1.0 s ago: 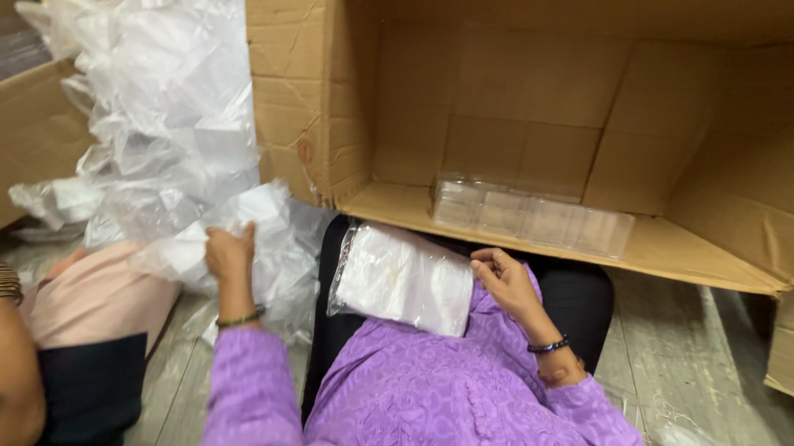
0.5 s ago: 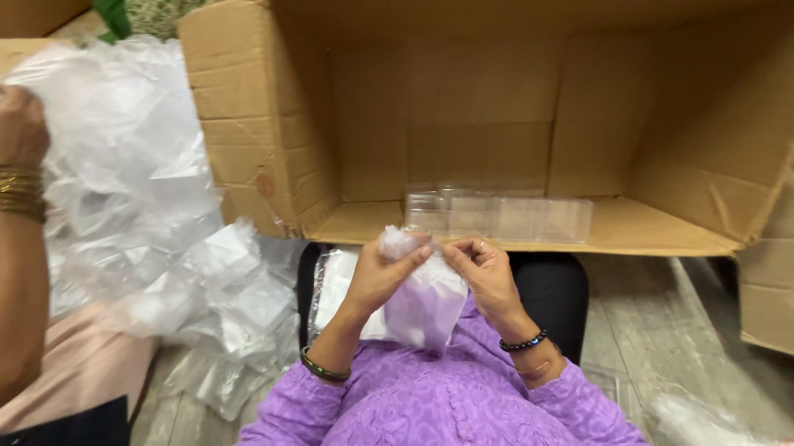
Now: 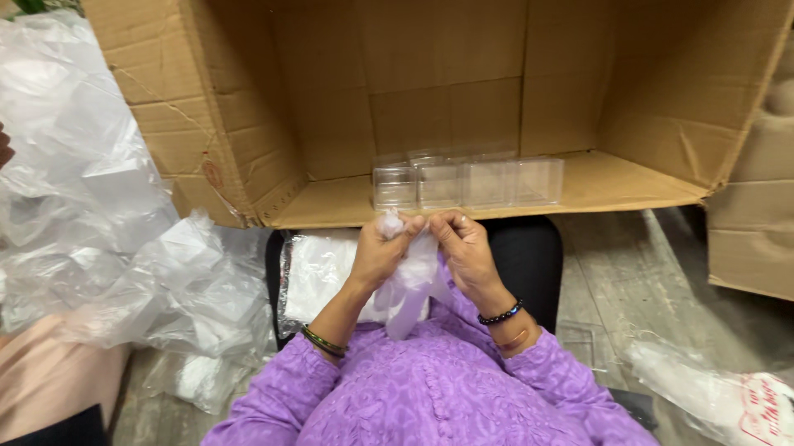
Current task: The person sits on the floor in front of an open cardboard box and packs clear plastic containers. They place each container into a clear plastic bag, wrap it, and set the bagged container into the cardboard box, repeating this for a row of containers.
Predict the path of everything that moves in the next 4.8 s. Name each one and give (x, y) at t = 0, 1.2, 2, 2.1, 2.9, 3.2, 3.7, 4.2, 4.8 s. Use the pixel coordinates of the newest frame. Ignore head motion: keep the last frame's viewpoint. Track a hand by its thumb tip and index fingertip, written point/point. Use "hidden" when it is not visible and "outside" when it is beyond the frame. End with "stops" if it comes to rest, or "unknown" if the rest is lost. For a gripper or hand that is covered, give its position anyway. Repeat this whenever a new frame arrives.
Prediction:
bunch of clear plastic bags: (407, 279) (441, 238) (318, 326) (252, 323) (373, 240) (412, 259) (428, 268) (421, 265) (484, 219)
clear plastic bag: hidden (471, 150) (339, 255) (233, 240) (160, 198) stops
clear plastic container: hidden (481, 187) (340, 266) (239, 250) (156, 209) stops
clear plastic bag: hidden hidden hidden hidden hidden hidden hidden (473, 210) (513, 172)
left hand: (418, 222)/(418, 231) (449, 167)/(455, 172) (290, 259)/(309, 256) (199, 243)/(215, 236) (366, 197)/(368, 188) (415, 199)/(412, 200) (431, 202)/(422, 207) (436, 189)/(450, 199) (515, 167)/(522, 173)
right hand: (438, 222)/(433, 229) (504, 163)/(499, 168) (416, 228)/(410, 230) (423, 223)/(416, 226) (387, 216)/(382, 201) (443, 204)/(440, 200) (462, 199)/(456, 208) (508, 189)/(504, 197) (552, 159)/(567, 158)

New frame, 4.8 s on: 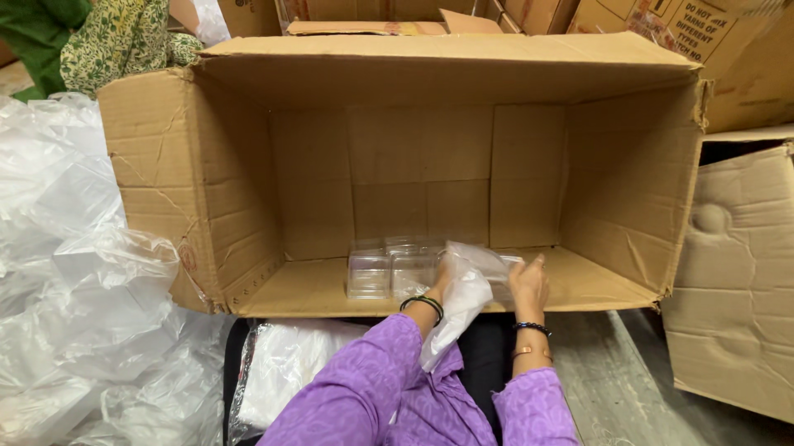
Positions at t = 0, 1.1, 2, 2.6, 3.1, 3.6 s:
bunch of clear plastic bags: (457, 310) (347, 408) (48, 336) (65, 370) (168, 402) (337, 304)
clear plastic bag: (484, 266) (428, 347) (123, 271) (113, 269) (101, 267) (101, 267)
clear plastic container: (493, 275) (433, 353) (118, 262) (108, 262) (97, 262) (97, 262)
left hand: (486, 261)/(492, 267) (364, 374)/(379, 375) (71, 246)/(87, 236) (23, 306)/(23, 299) (221, 305)/(230, 306) (353, 246)/(367, 232)
right hand: (520, 255)/(534, 254) (417, 316)/(411, 315) (437, 289)/(438, 279) (445, 285)/(442, 280) (416, 295)/(418, 287) (396, 270)/(382, 253)

